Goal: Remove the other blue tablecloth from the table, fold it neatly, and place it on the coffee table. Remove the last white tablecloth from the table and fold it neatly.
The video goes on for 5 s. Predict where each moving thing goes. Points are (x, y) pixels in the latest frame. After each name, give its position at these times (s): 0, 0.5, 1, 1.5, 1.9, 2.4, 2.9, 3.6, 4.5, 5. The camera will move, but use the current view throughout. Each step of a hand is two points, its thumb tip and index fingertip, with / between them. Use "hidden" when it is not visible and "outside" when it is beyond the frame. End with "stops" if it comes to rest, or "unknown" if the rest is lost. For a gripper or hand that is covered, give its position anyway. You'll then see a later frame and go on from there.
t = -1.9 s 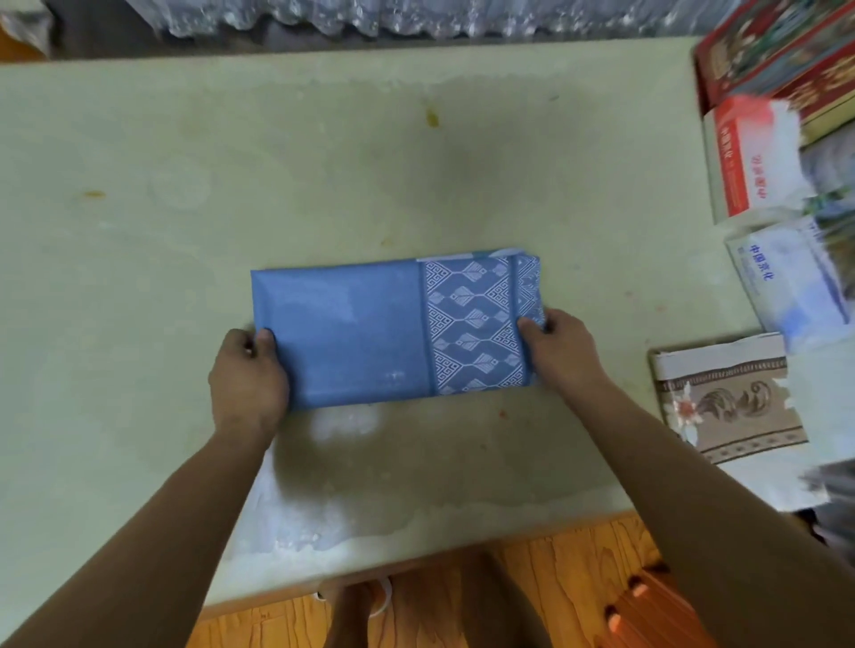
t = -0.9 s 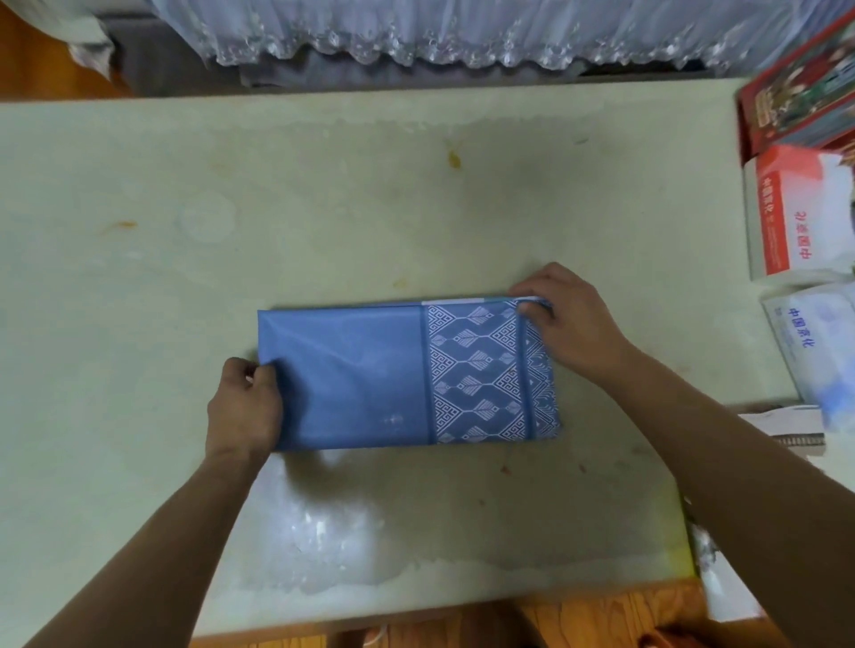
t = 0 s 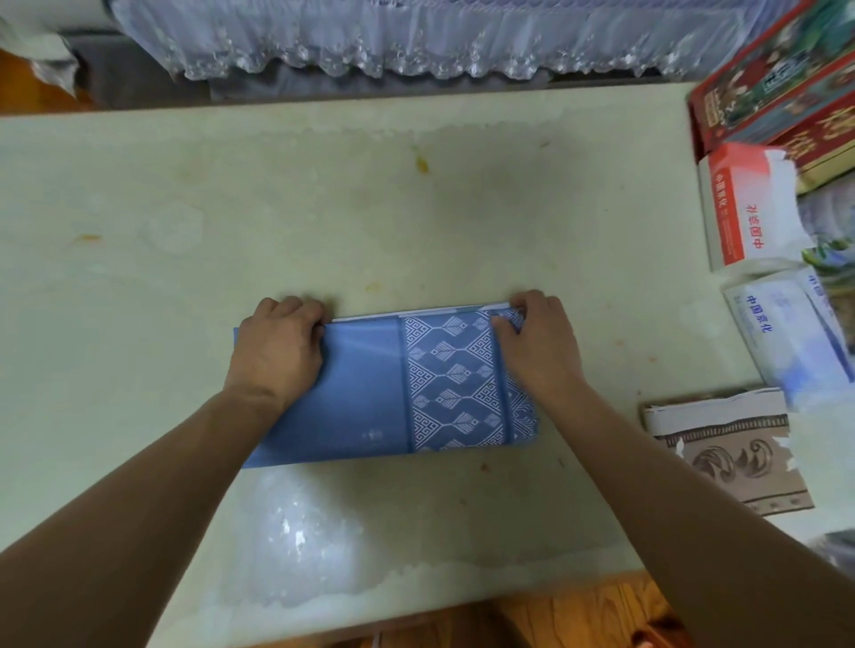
blue patterned tablecloth: (387, 385) (382, 383) (389, 383) (392, 382) (396, 381) (394, 379) (389, 383) (335, 409) outside outside
left hand: (309, 327)/(315, 327) (309, 344)/(311, 331) (236, 423)/(224, 436) (256, 449)/(254, 466) (311, 417)/(287, 366) (392, 393)/(375, 343) (323, 376)/(289, 337) (227, 429)/(254, 414) unknown
right hand: (501, 314)/(510, 301) (401, 361)/(408, 311) (427, 346)/(445, 298) (428, 344)/(446, 298) (429, 344)/(448, 297) (435, 339)/(455, 291) (481, 353)/(501, 308) (490, 401)/(475, 394) unknown

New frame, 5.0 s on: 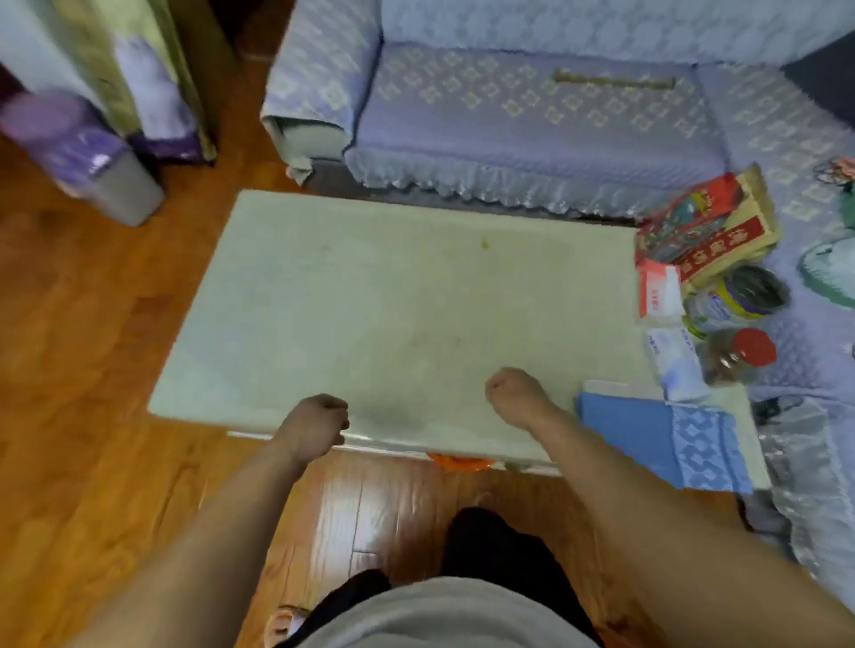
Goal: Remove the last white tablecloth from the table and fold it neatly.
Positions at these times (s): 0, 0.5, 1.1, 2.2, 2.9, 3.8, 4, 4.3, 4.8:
left hand: (343, 417)/(349, 415) outside unknown
right hand: (495, 397)/(491, 410) outside outside outside outside outside outside outside outside

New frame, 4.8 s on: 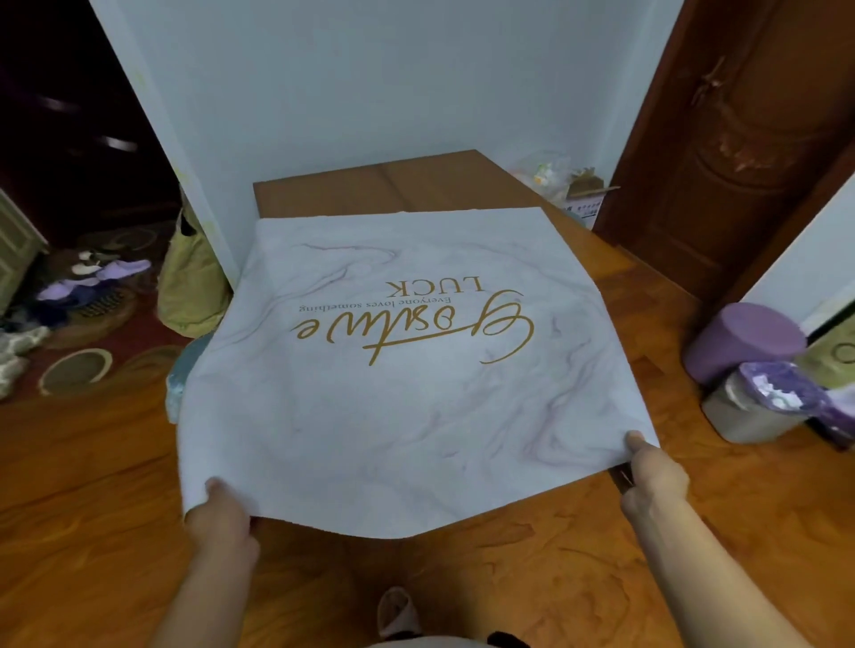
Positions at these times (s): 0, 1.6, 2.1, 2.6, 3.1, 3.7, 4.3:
white marble-print tablecloth: (414, 341) hidden hidden hidden outside outside hidden

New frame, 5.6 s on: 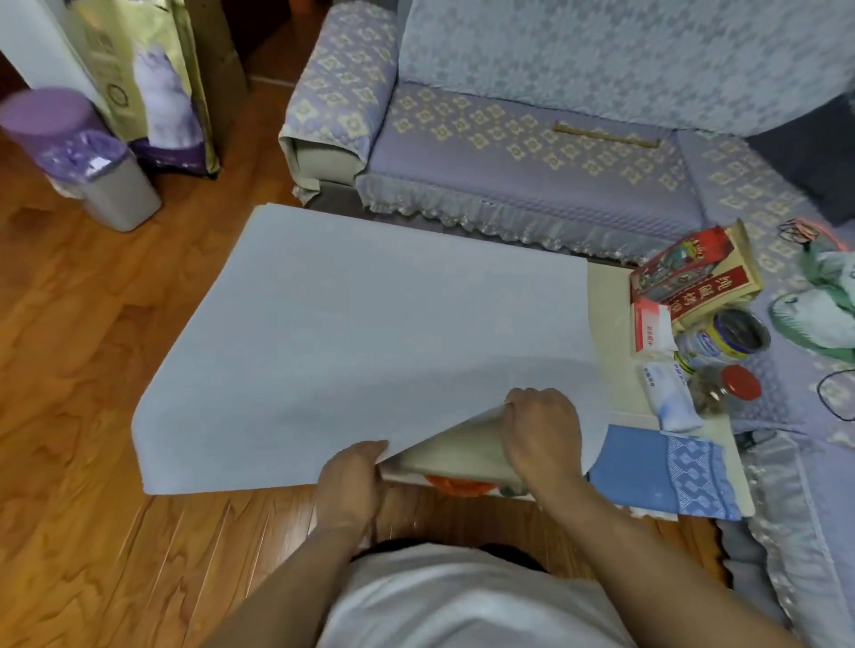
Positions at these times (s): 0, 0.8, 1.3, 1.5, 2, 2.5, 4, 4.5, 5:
white marble-print tablecloth: (387, 354) (379, 334) (415, 430) (407, 436) (390, 345) (384, 339) (308, 315) (312, 312) (315, 314)
left hand: (372, 465)/(386, 443) (252, 412)/(247, 431) (277, 547)/(261, 571) (280, 522)/(268, 544) (291, 283)/(276, 296) (350, 372)/(344, 347) (196, 297)/(198, 300) (200, 288)/(202, 291) (202, 286)/(204, 290)
right hand: (523, 424)/(515, 433) (621, 492)/(590, 443) outside/(654, 605) (710, 628)/(669, 572) (627, 307)/(618, 296) (431, 359)/(436, 339) (328, 263)/(324, 263) (335, 258)/(328, 260) (335, 257)/(326, 258)

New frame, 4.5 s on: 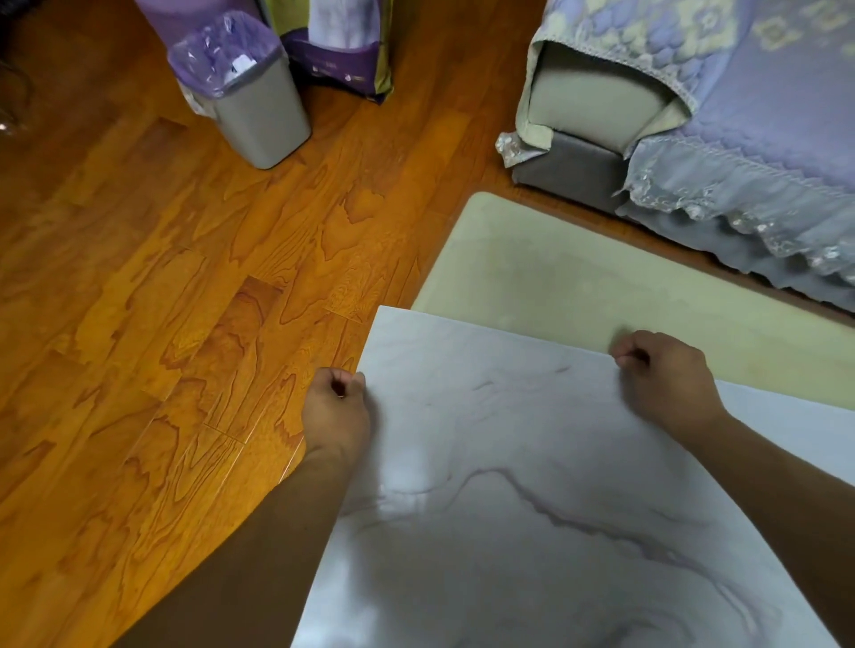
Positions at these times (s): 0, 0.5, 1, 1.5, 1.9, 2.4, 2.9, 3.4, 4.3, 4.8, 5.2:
white marble-print tablecloth: (588, 521) (593, 528) (703, 569) outside outside outside outside outside outside outside outside
left hand: (353, 376)/(355, 384) (357, 373)/(358, 378) (579, 453)/(568, 412) outside outside outside outside outside outside outside outside
right hand: (634, 360)/(617, 361) (635, 358)/(616, 358) (783, 424)/(812, 404) outside outside outside outside outside outside outside outside

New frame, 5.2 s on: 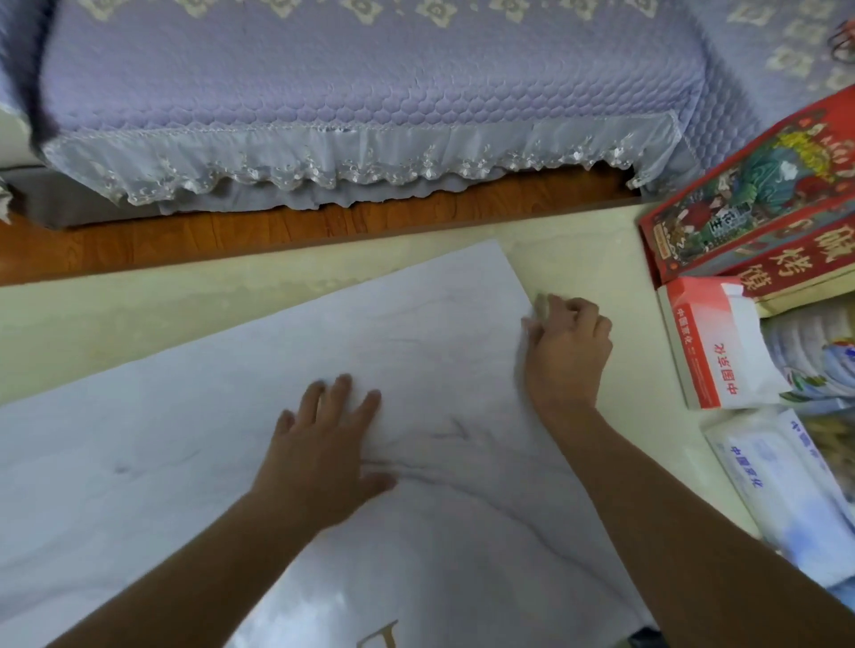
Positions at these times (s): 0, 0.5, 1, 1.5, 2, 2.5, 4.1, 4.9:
white marble-print tablecloth: (240, 474) (250, 530) (256, 559) (193, 604) (122, 618) outside (67, 508) (74, 495)
left hand: (401, 473)/(381, 383) (396, 505)/(393, 437) outside outside outside outside outside (82, 641)/(93, 586)
right hand: (538, 327)/(551, 307) (561, 507)/(589, 465) outside/(599, 628) outside outside outside (292, 594)/(310, 599) (127, 611)/(165, 562)

